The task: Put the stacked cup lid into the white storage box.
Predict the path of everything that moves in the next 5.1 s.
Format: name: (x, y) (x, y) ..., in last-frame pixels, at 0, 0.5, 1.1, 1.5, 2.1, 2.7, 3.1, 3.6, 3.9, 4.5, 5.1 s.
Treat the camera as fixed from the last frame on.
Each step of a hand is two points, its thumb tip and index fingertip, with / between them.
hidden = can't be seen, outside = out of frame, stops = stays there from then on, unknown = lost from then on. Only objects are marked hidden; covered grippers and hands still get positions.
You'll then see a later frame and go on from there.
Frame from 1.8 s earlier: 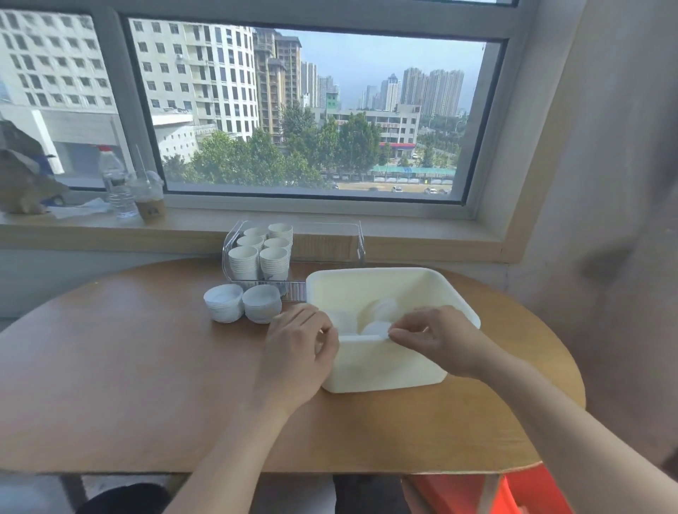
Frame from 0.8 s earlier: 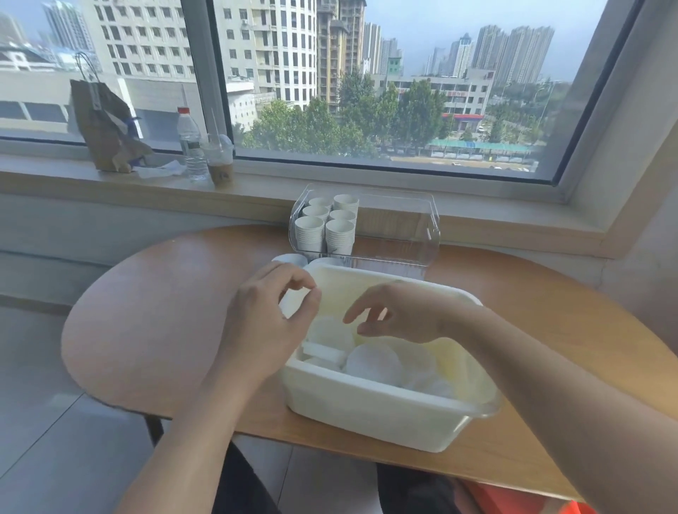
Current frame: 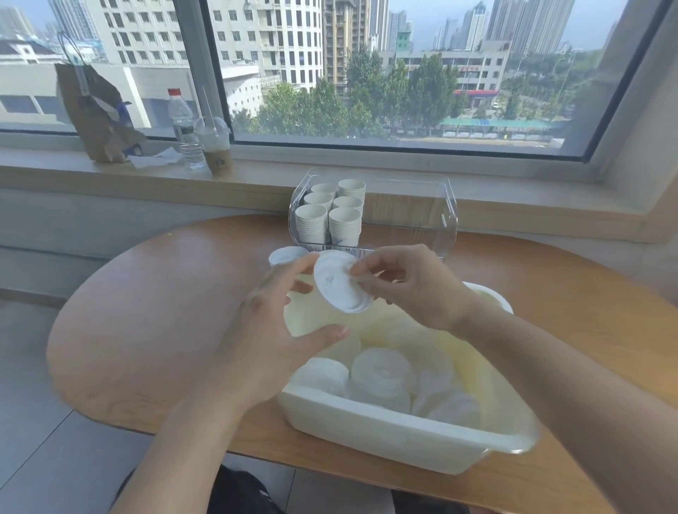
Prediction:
stack of small white cup lids: (342, 281) (307, 278) (314, 290) (314, 295) (312, 290) (328, 302) (332, 294) (326, 300) stops
white cup lid: (381, 371) (381, 371) (375, 348) (369, 283) (343, 297) hidden hidden hidden hidden hidden hidden
white cup lid: hidden hidden (377, 388) (377, 388) (377, 388) (377, 388) (377, 388) (377, 388) (377, 388) (371, 336) (347, 297)
left hand: (347, 333)/(324, 258) (333, 306)/(297, 254) (346, 323)/(313, 253) (349, 335)/(319, 262) (350, 329)/(320, 258) (359, 348)/(328, 272) (347, 318)/(335, 259) (346, 329)/(335, 274) stops
right hand: (361, 277)/(356, 278) (356, 313)/(352, 309) (371, 377)/(346, 331) (360, 286)/(353, 256) (356, 327)/(362, 300) (342, 344)/(328, 263) (342, 345)/(334, 263) (341, 350)/(326, 261) (375, 365)/(361, 351) (368, 313)/(359, 315) (350, 301)/(345, 266)

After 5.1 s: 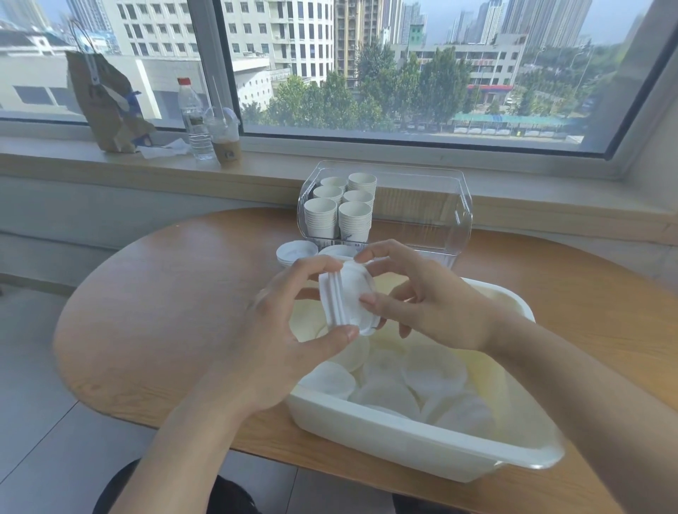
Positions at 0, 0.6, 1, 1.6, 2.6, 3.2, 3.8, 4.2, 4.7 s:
stack of small white cup lids: (333, 300) (342, 297) (344, 300) (344, 305) (333, 307) (330, 312) (329, 307) (336, 307) (336, 313)
white cup lid: (386, 401) (386, 401) (386, 401) (386, 401) (386, 405) (377, 339) (356, 300) (348, 306) hidden
left hand: (353, 333)/(341, 273) (356, 338)/(344, 269) (355, 343)/(347, 268) (361, 349)/(353, 267) (347, 349)/(336, 273) (348, 360)/(339, 278) (352, 350)/(339, 271) (355, 358)/(344, 272) (359, 363)/(345, 275)
right hand: (360, 299)/(356, 262) (357, 331)/(350, 260) (356, 334)/(343, 274) (355, 327)/(343, 279) (389, 389)/(371, 376) (385, 304)/(383, 309) (371, 290)/(361, 274) (354, 335)/(336, 271) (354, 342)/(339, 277)

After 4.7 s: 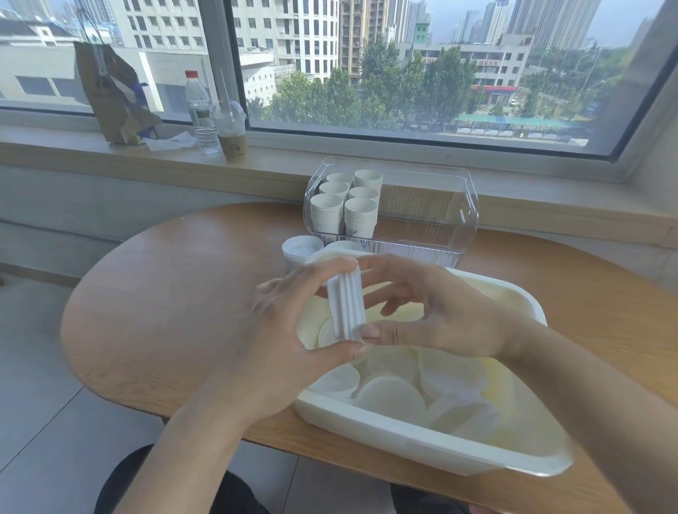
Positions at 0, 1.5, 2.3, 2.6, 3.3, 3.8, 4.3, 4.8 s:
white cup lid: (391, 400) (390, 400) (377, 297) (367, 304) hidden hidden hidden hidden
white cup lid: hidden hidden (391, 390) (391, 390) (391, 390) (391, 390) (391, 395) (392, 320)
right hand: (363, 334)/(349, 270) (396, 379)/(381, 375) (398, 282)/(389, 270) (370, 291)/(361, 280) (366, 329)/(352, 270) (362, 314)/(352, 290) (388, 364)/(379, 368) (396, 297)/(385, 304)

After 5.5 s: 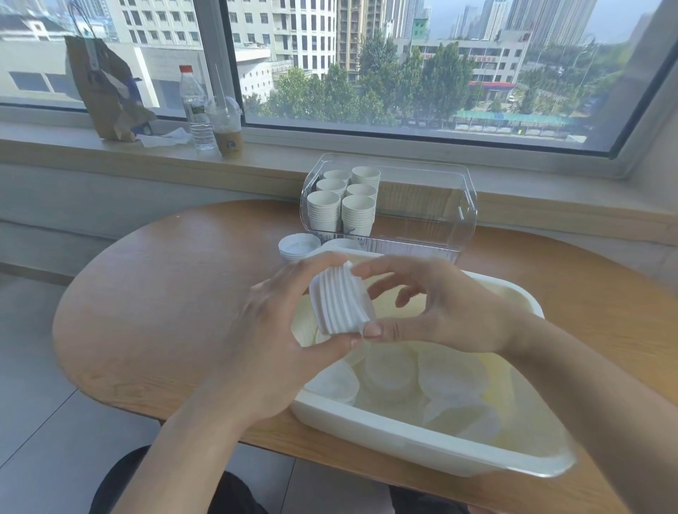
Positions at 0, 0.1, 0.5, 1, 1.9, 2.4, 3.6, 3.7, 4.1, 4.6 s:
stack of small white cup lids: (339, 300) (339, 298) (340, 303) (326, 289) (328, 287) (334, 303) (327, 308) (325, 305) (328, 299) (336, 295)
white cup lid: (334, 383) (334, 383) (334, 383) (334, 383) (356, 380) (397, 308) (372, 294) (375, 288) (360, 274) (363, 286)
white cup lid: hidden hidden hidden hidden hidden hidden hidden hidden (399, 335) (385, 391)
left hand: (361, 347)/(349, 264) (358, 345)/(349, 263) (364, 353)/(352, 266) (343, 333)/(325, 254) (344, 323)/(323, 249) (355, 348)/(339, 266) (359, 348)/(340, 268) (359, 345)/(338, 265) (362, 334)/(340, 256) (360, 340)/(342, 255)
right hand: (367, 334)/(355, 278) (367, 331)/(358, 261) (363, 339)/(351, 263) (361, 321)/(342, 291) (365, 355)/(385, 367) (419, 294)/(412, 296) (411, 273)/(397, 276) (411, 267)/(390, 278) (392, 244)/(373, 277) (381, 288)/(374, 289)

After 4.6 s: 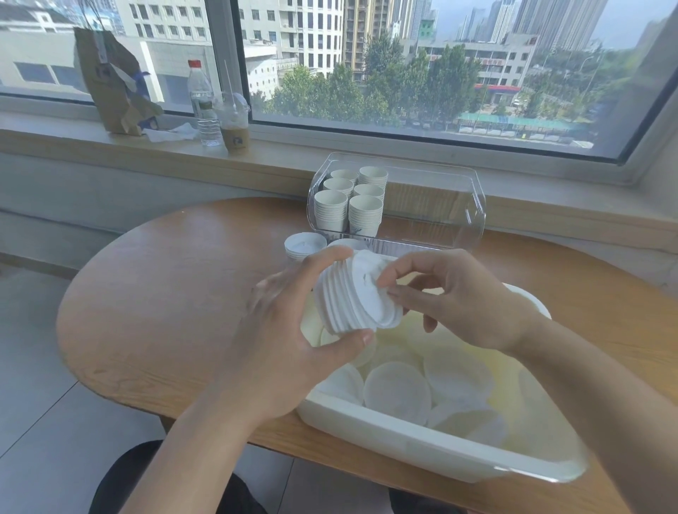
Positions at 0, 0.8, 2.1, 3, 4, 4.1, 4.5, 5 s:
stack of small white cup lids: (347, 297) (343, 306) (340, 304) (349, 260) (332, 257) (326, 249) (258, 240) (280, 273)
white cup lid: (396, 393) (396, 393) (400, 356) (386, 270) hidden hidden hidden hidden
left hand: (371, 343)/(354, 256) (367, 353)/(362, 264) (365, 349)/(360, 266) (380, 311)/(377, 232) (376, 309)/(372, 224) (368, 299)/(362, 219) (287, 265)/(263, 220) (302, 296)/(284, 261)
right hand: (391, 290)/(384, 291) (369, 338)/(359, 262) (404, 330)/(397, 333) (387, 274)/(378, 249) (369, 276)/(363, 234) (366, 272)/(363, 229) (342, 278)/(343, 237) (345, 286)/(343, 239)

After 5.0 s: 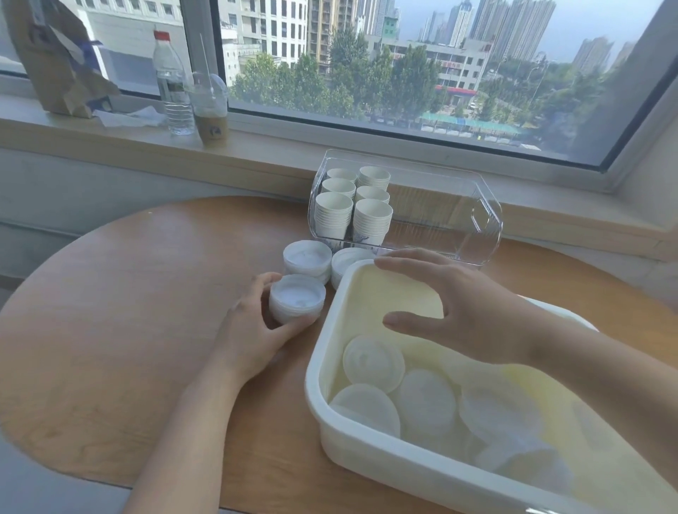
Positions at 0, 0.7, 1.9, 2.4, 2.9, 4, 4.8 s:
stack of large white cup lids: (373, 364) (373, 364) (373, 295) (383, 294) (377, 299) (396, 318) (386, 321)
large white cup lid: (364, 410) (364, 410) (364, 410) (403, 400) (435, 295) (426, 322) hidden
white cup lid: hidden hidden hidden hidden hidden (474, 455) (441, 411)
left hand: (318, 323)/(288, 278) (362, 310)/(356, 274) (412, 359)/(381, 254) (431, 364)/(397, 257) (412, 365)/(397, 268) (442, 374)/(434, 276) (419, 388)/(429, 284)
right hand: (385, 318)/(372, 257) (405, 352)/(385, 352) (404, 369)/(393, 381) (420, 350)/(416, 355) (453, 288)/(443, 285) (416, 359)/(411, 275) (448, 372)/(428, 366)

